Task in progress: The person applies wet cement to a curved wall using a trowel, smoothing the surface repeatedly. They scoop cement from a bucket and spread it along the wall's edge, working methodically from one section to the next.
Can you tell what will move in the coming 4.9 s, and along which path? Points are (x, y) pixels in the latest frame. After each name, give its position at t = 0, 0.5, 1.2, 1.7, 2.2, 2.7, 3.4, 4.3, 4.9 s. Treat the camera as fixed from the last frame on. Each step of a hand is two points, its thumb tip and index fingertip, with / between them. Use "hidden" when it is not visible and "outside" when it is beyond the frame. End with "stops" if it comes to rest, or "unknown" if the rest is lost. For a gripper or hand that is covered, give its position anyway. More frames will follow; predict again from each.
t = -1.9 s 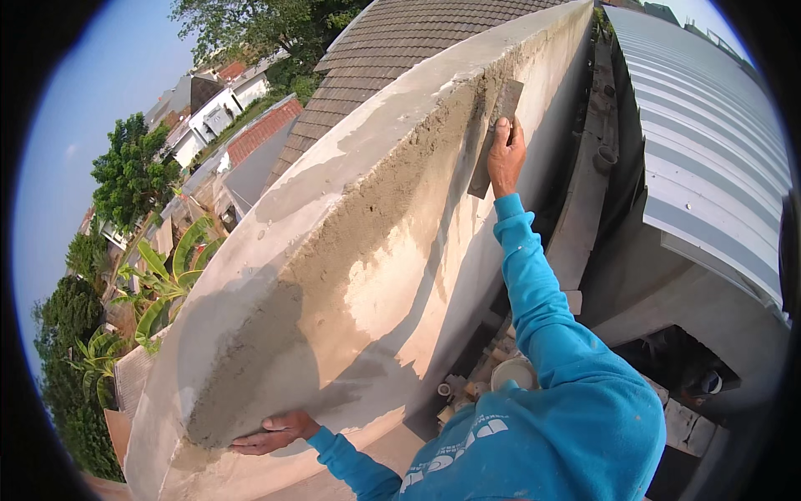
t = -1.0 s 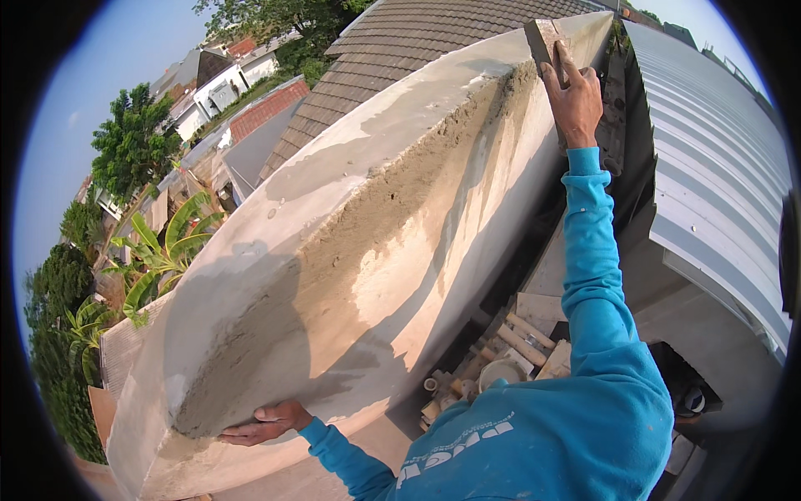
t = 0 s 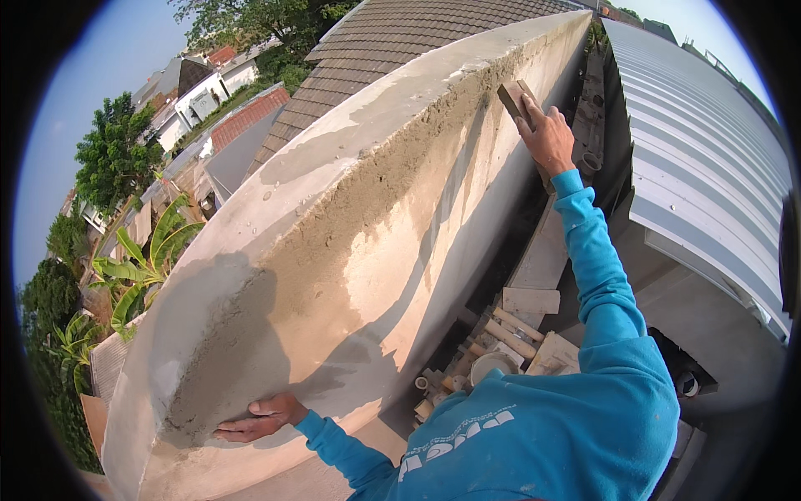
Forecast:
wooden screed bar: (526, 119) (386, 164) (463, 120) (338, 239) (342, 234) (399, 188) (240, 222) hidden hidden
right hand: (518, 121)/(525, 94) (388, 196)/(414, 153) (459, 114)/(484, 99) (344, 261)/(364, 220) (330, 273)/(361, 229) (392, 229)/(411, 168) (241, 229)/(208, 221) (518, 418)/(520, 411) (501, 410)/(509, 407)

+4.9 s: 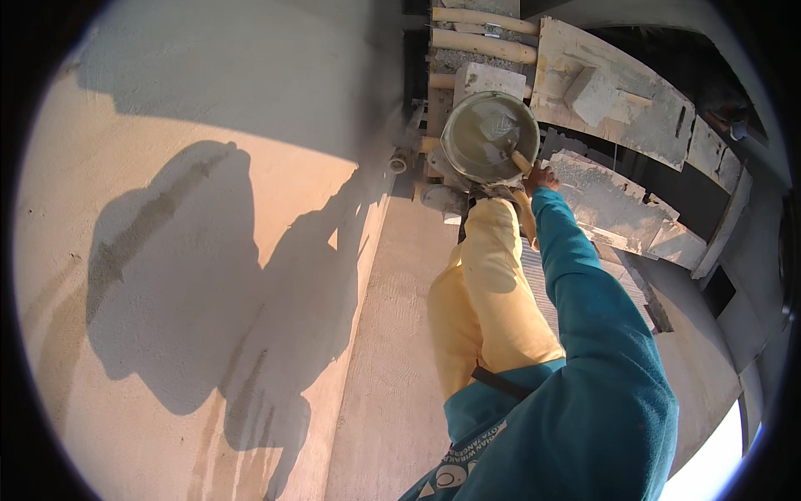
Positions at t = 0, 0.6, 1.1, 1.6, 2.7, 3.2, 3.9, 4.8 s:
steel trowel with wooden handle: (509, 148) (506, 157) (515, 171) (531, 115) hidden hidden hidden hidden
right hand: (525, 179)/(535, 167) (519, 187)/(529, 181) (518, 182)/(526, 189) (595, 258)/(573, 228) unknown

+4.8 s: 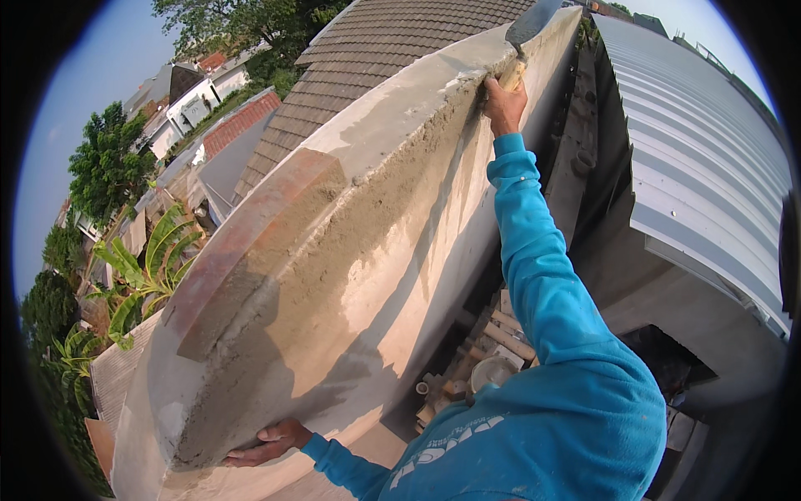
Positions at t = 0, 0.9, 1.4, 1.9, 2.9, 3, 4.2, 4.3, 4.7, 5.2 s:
steel trowel with wooden handle: (523, 44) (522, 60) (495, 80) (492, 28) (529, 100) (520, 114) (527, 73) (551, 55) (566, 55) (529, 79)
right hand: (488, 78)/(497, 74) (505, 99)/(510, 102) (509, 120)/(519, 110) (500, 56)/(497, 54) (512, 136)/(517, 138) (507, 150)/(510, 153) (520, 93)/(521, 100) (533, 80)/(535, 87) (540, 81)/(539, 87) (526, 88)/(528, 99)

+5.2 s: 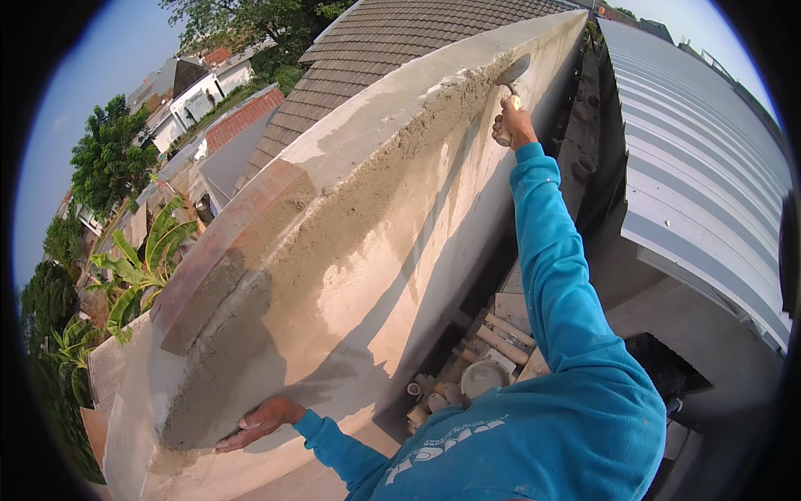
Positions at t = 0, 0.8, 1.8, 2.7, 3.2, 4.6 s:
steel trowel with wooden handle: (511, 83) (527, 54) (530, 233) (530, 376) (527, 367) (602, 49)
left hand: (238, 428)/(218, 449) (237, 433)/(218, 454) (233, 432)/(210, 452) (229, 420)/(205, 438) (230, 428)/(210, 448) (255, 397)/(240, 423)
right hand: (508, 92)/(510, 103) (509, 77)/(509, 87) (523, 259)/(527, 263) (528, 402)/(535, 399) (532, 388)/(539, 384) (558, 71)/(559, 77)

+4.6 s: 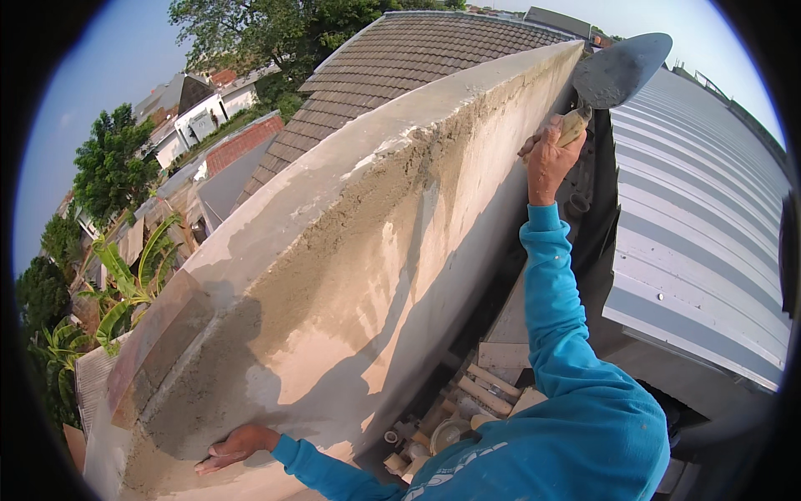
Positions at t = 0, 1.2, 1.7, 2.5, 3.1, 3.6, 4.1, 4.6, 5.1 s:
steel trowel with wooden handle: (603, 88) (514, 105) (527, 87) (531, 86) (533, 94) (510, 106) (508, 108) (510, 103) (522, 103)
left hand: (207, 449)/(196, 465) (205, 436)/(191, 454) (217, 418)/(208, 440) (219, 418)/(213, 429) (221, 416)/(214, 426) (217, 419)/(209, 443) (204, 408)/(199, 426) (208, 419)/(206, 425) (215, 415)/(206, 435)
right hand: (547, 119)/(549, 126) (505, 129)/(506, 136) (510, 122)/(515, 129) (513, 123)/(517, 130) (507, 126)/(513, 133) (500, 134)/(504, 141) stops

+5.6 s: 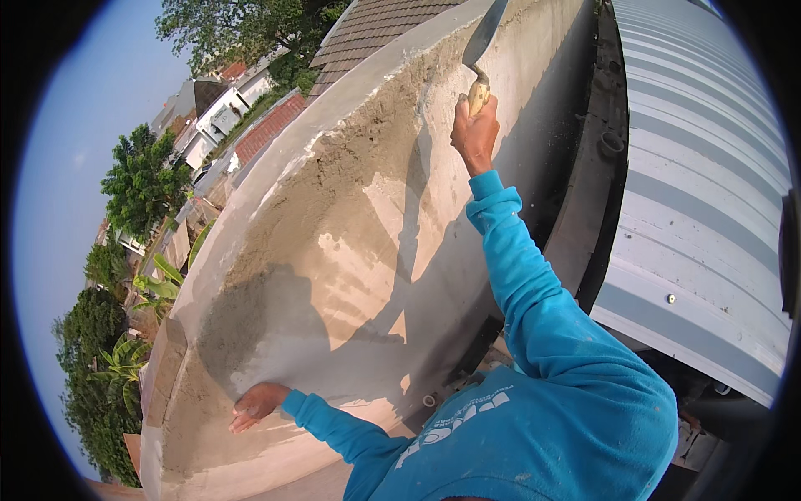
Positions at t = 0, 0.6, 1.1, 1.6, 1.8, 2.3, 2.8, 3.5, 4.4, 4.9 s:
steel trowel with wooden handle: (479, 53) (490, 31) (475, 38) (481, 26) (511, 18) (488, 43) (518, 30) (483, 64) (498, 166) (510, 56)
left hand: (233, 406)/(229, 422) (231, 407)/(229, 422) (237, 399)/(238, 418) (238, 399)/(237, 413) (240, 399)/(238, 413) (239, 394)/(237, 411) (237, 395)/(235, 417) (236, 393)/(234, 413) (237, 400)/(235, 417) (244, 409)/(246, 423)
right hand: (455, 102)/(468, 105) (469, 69)/(482, 74) (468, 80)/(482, 83) (483, 61)/(493, 66) (489, 59)/(494, 66) (476, 73)/(484, 79) (483, 67)/(489, 75) (475, 86)/(481, 92) (486, 210)/(492, 214) (480, 95)/(489, 101)

